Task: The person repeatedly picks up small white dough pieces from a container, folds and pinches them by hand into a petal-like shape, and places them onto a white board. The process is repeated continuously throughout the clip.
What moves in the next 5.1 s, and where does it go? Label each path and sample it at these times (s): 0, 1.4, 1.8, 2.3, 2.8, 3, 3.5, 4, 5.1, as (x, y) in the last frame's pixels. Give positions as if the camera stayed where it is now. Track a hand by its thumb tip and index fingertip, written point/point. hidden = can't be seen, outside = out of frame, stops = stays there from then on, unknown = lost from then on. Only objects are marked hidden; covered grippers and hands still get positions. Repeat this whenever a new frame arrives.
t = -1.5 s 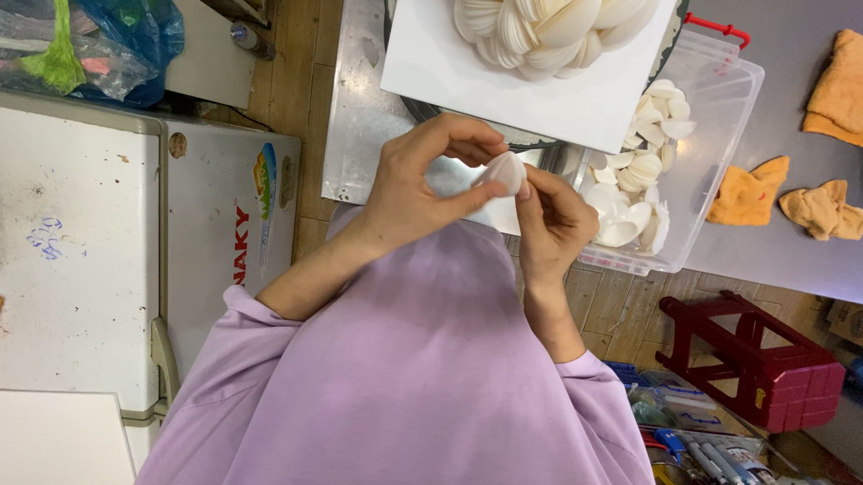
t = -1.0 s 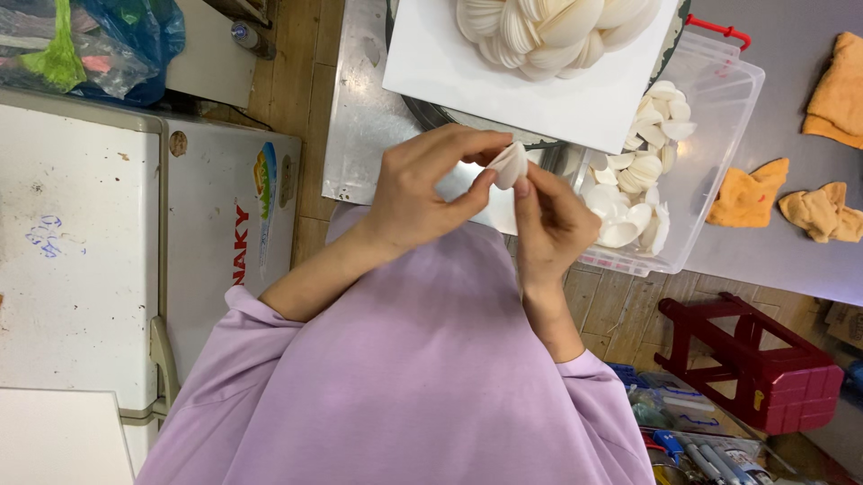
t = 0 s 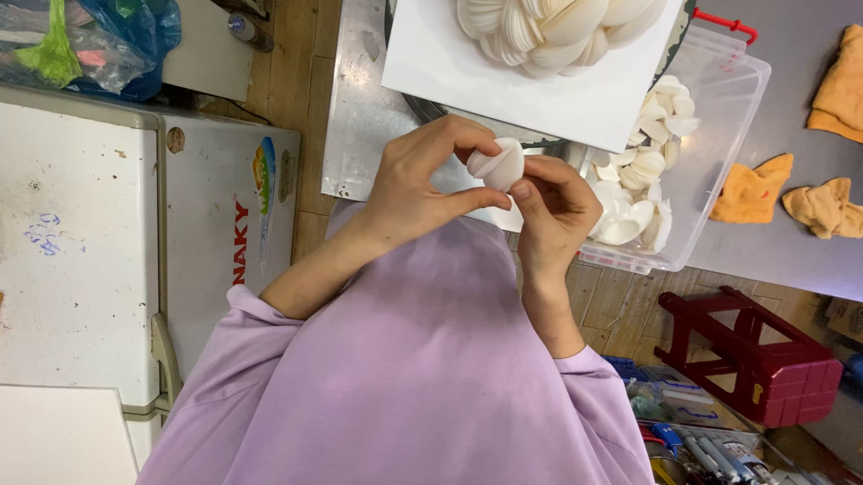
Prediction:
white layered petal stack: (498, 164) (500, 169) (500, 168) (493, 176) (496, 173) (497, 174) (497, 170) (477, 168) (481, 172)
left hand: (510, 203)/(493, 149) (502, 200)/(488, 161) (491, 183)/(490, 154) (491, 173)/(476, 140) (504, 212)/(493, 162) (499, 208)/(489, 164) (499, 202)/(491, 161) (485, 166)/(468, 142) (485, 177)/(474, 148)
right hand: (517, 181)/(524, 165) (522, 190)/(526, 158) (517, 183)/(527, 152) (518, 182)/(517, 172) (519, 188)/(525, 168) (518, 187)/(525, 164) (518, 184)/(526, 162) (499, 178)/(500, 170) (500, 180)/(505, 167)

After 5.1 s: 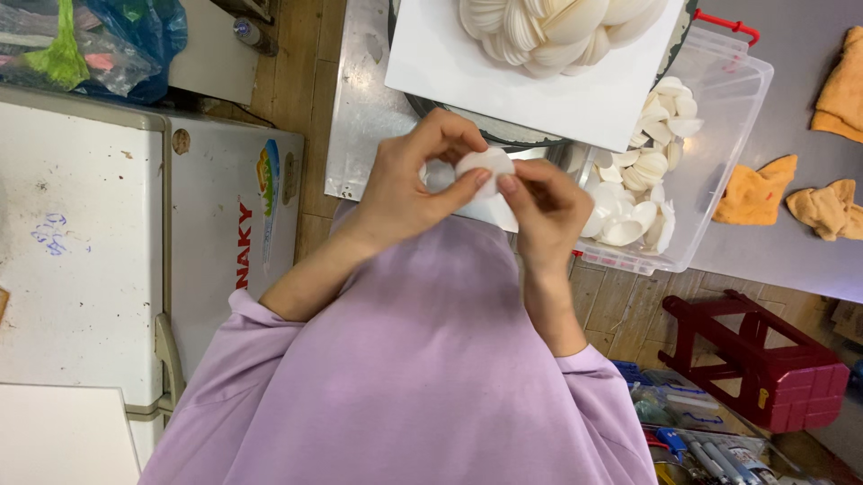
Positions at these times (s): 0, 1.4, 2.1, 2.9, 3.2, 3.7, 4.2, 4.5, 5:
white layered petal stack: (484, 171) (481, 172) (477, 183) (502, 180) (515, 182) (508, 205) (508, 197) stops
left hand: (487, 176)/(477, 147) (496, 187)/(476, 150) (471, 170)/(466, 156) (497, 189)/(489, 166) (510, 214)/(498, 199) (490, 253)/(515, 190) (492, 241)/(513, 182) (491, 235)/(513, 181) (485, 229)/(501, 176)
right hand: (503, 179)/(508, 166) (475, 186)/(524, 130) (478, 210)/(515, 134) (517, 178)/(528, 161) (534, 182)/(522, 146) (539, 205)/(520, 169) (524, 214)/(500, 178) (528, 198)/(503, 170) (522, 209)/(496, 169)

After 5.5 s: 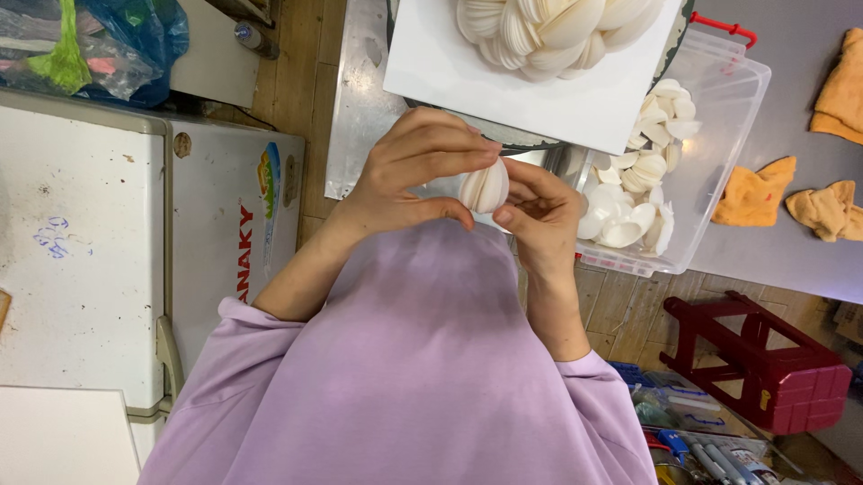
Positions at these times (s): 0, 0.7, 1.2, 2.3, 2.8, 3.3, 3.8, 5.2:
white layered petal stack: (484, 185) (456, 153) (398, 108) (438, 62) (448, 58) (450, 45) (444, 9) hidden
white petal cake on square board: (543, 40) (543, 40) (540, 2) (534, 8) (552, 37) stops
dark round cake turntable: (530, 61) (530, 61) (514, 34) (500, 50) (531, 60) stops
left hand: (476, 231)/(491, 164) (463, 188)/(455, 118) (409, 137)/(392, 78) (451, 90)/(431, 37) (462, 86)/(442, 33) (453, 75)/(436, 45) (440, 58)/outside (475, 157)/(479, 128)
right hand: (498, 210)/(502, 161) (492, 176)/(518, 131) (543, 168)/(552, 144) (528, 169)/(544, 138) (526, 172)/(543, 141) (521, 175)/(540, 142) (503, 182)/(519, 151) (657, 132)/(666, 110)

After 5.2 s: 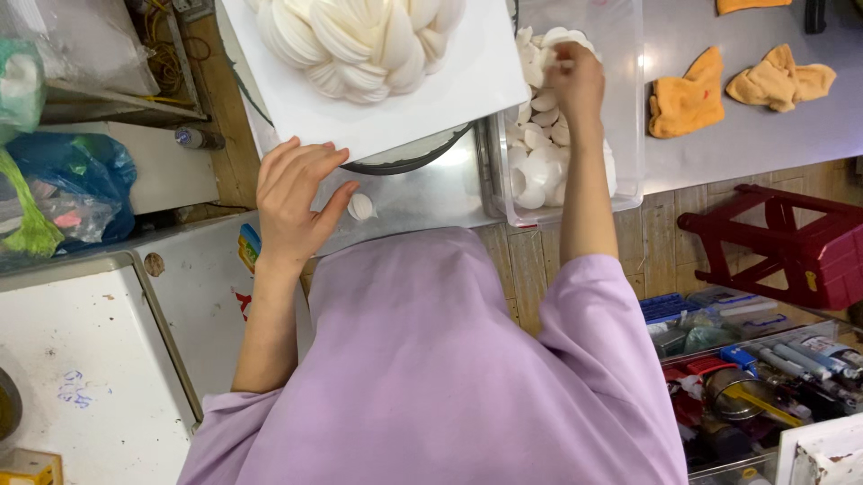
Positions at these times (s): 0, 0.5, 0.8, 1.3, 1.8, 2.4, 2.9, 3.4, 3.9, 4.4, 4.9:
white layered petal stack: hidden (570, 56) (545, 123) (421, 190) (415, 191) (400, 197) (397, 187) (389, 201) (391, 191) (395, 192) (387, 191)
left hand: (359, 180)/(343, 154) (352, 168)/(340, 146) (388, 190)/(385, 167) (405, 213)/(393, 172) (403, 214)/(390, 181) (375, 199)/(375, 172) (381, 188)/(369, 169) (375, 199)/(366, 184) (399, 222)/(367, 187) (376, 208)/(370, 197) (374, 200)/(354, 186)
right hand: (560, 71)/(559, 46) (550, 75)/(579, 37) (522, 146)/(565, 96) (416, 203)/(433, 159) (411, 206)/(427, 159) (405, 198)/(415, 169) (405, 201)/(419, 171) (416, 193)/(425, 173) (423, 192)/(437, 173) (423, 200)/(438, 184) (410, 205)/(423, 182)

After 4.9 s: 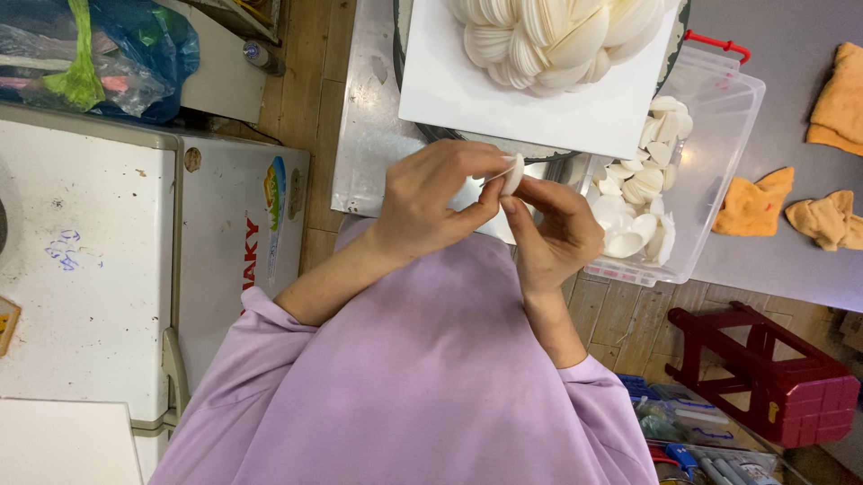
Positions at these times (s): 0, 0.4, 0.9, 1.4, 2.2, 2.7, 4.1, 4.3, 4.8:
left hand: (502, 179)/(500, 157) (493, 175)/(483, 140) (503, 195)/(503, 161) (509, 198)/(505, 157) (497, 188)/(502, 172) (510, 217)/(508, 161) (514, 207)/(507, 160) (504, 203)/(510, 159) (490, 167)/(482, 155)
right hand: (513, 197)/(539, 181) (522, 184)/(529, 172) (538, 189)/(536, 165) (536, 189)/(539, 162) (531, 195)/(521, 183) (527, 203)/(531, 176) (531, 202)/(532, 166) (536, 199)/(532, 165) (501, 189)/(512, 170)

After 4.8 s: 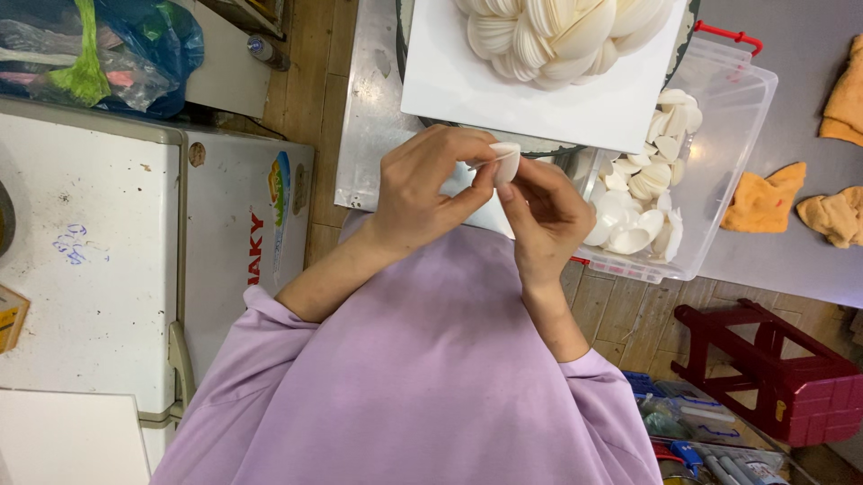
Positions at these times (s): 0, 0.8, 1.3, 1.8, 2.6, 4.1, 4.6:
white layered petal stack: (504, 162) (502, 172) (492, 165) (498, 172) (506, 202) stops
left hand: (493, 163)/(485, 152) (507, 208)/(498, 161) (490, 167)/(481, 147) (488, 162)/(486, 130) (503, 234)/(521, 178) (502, 236)/(523, 176) (496, 244)/(513, 176)
right hand: (504, 186)/(516, 167) (511, 195)/(533, 169) (504, 190)/(519, 172) (518, 182)/(521, 169) (514, 209)/(535, 184) (512, 216)/(535, 181) (522, 220)/(532, 187)

